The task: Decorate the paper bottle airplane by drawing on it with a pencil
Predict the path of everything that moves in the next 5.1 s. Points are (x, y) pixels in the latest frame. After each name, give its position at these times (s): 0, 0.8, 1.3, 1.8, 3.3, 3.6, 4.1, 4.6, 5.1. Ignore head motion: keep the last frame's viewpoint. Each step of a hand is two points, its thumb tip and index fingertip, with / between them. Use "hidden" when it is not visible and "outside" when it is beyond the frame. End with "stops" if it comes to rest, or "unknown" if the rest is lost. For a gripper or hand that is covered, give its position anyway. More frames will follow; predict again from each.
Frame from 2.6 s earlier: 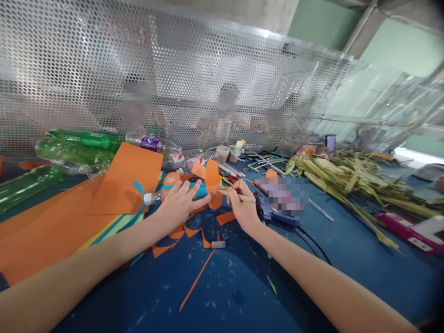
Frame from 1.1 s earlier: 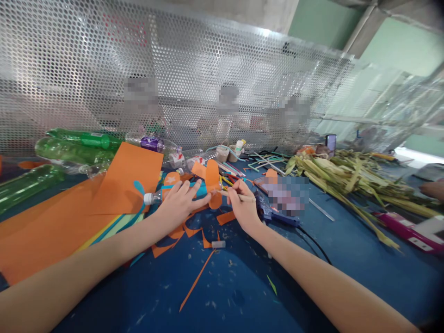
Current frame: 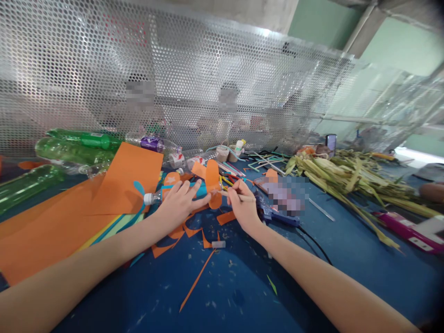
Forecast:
blue and orange paper bottle airplane: (194, 188) (195, 187) (195, 187) (195, 187) (195, 187) (195, 187) (195, 188) (194, 187) (187, 182)
left hand: (193, 199)/(210, 195) (193, 197)/(211, 192) (194, 197)/(211, 192) (193, 197)/(212, 192) (193, 197)/(211, 192) (193, 197)/(212, 192) (193, 197)/(212, 192) (193, 197)/(211, 193) (194, 186)/(200, 165)
right hand: (230, 188)/(235, 196) (229, 187)/(234, 197) (228, 187)/(233, 198) (227, 188)/(233, 198) (228, 188)/(234, 197) (228, 188)/(234, 198) (228, 187)/(234, 198) (230, 186)/(235, 197) (236, 183)/(231, 184)

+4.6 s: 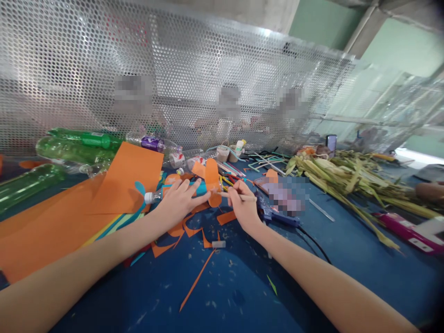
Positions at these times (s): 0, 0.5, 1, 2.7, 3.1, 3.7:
blue and orange paper bottle airplane: (195, 187) (188, 182) (185, 188) (205, 190) (200, 179) (210, 194)
pale pencil: (240, 197) (245, 196) (233, 199) hidden hidden (216, 228)
left hand: (194, 197)/(211, 193) (194, 186)/(201, 165) (186, 163)/(168, 148) (164, 194)/(173, 170) (172, 190)/(172, 182) (181, 202)/(187, 182)
right hand: (230, 186)/(236, 197) (236, 183)/(231, 184) (214, 201)/(220, 188) (232, 177)/(223, 185) unknown

